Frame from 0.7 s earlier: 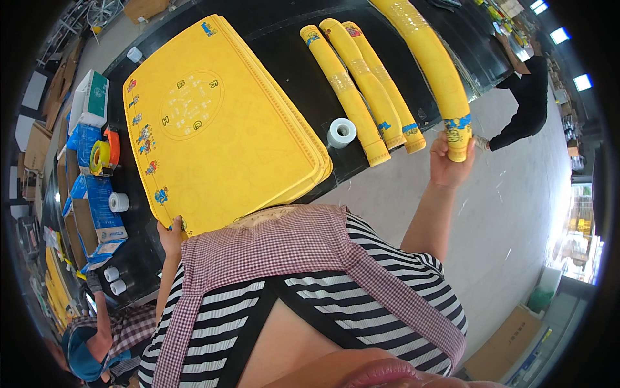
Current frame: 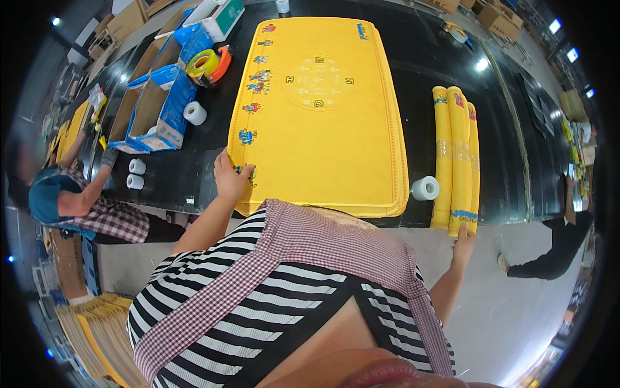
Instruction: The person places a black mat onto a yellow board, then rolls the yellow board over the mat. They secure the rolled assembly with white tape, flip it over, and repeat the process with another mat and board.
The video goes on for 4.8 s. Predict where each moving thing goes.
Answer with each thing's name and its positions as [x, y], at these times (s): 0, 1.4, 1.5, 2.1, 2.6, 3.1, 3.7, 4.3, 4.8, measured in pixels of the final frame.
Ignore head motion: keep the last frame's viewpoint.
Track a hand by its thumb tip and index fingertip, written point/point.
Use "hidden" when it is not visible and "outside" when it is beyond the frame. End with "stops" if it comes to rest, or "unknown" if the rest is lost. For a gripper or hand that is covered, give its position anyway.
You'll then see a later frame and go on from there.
yellow mat with black backing: [317, 109] [320, 89] [321, 90] [321, 25] [313, 104] [316, 105] [313, 95] [315, 95] [311, 98]
left hand: [246, 166]/[226, 147] [339, 180]/[329, 164] [331, 167]/[329, 165] [216, 83]/[217, 74] [254, 194]/[259, 190] [245, 165]/[244, 165] [284, 168]/[283, 148] [289, 193]/[291, 176] [287, 201]/[290, 189]
right hand: [465, 225]/[468, 227] [250, 78]/[254, 69] [247, 71]/[253, 63] [426, 44]/[430, 35] [390, 178]/[395, 171] [409, 178]/[393, 178] [345, 179]/[338, 154] [344, 198]/[339, 181] [341, 202]/[336, 190]

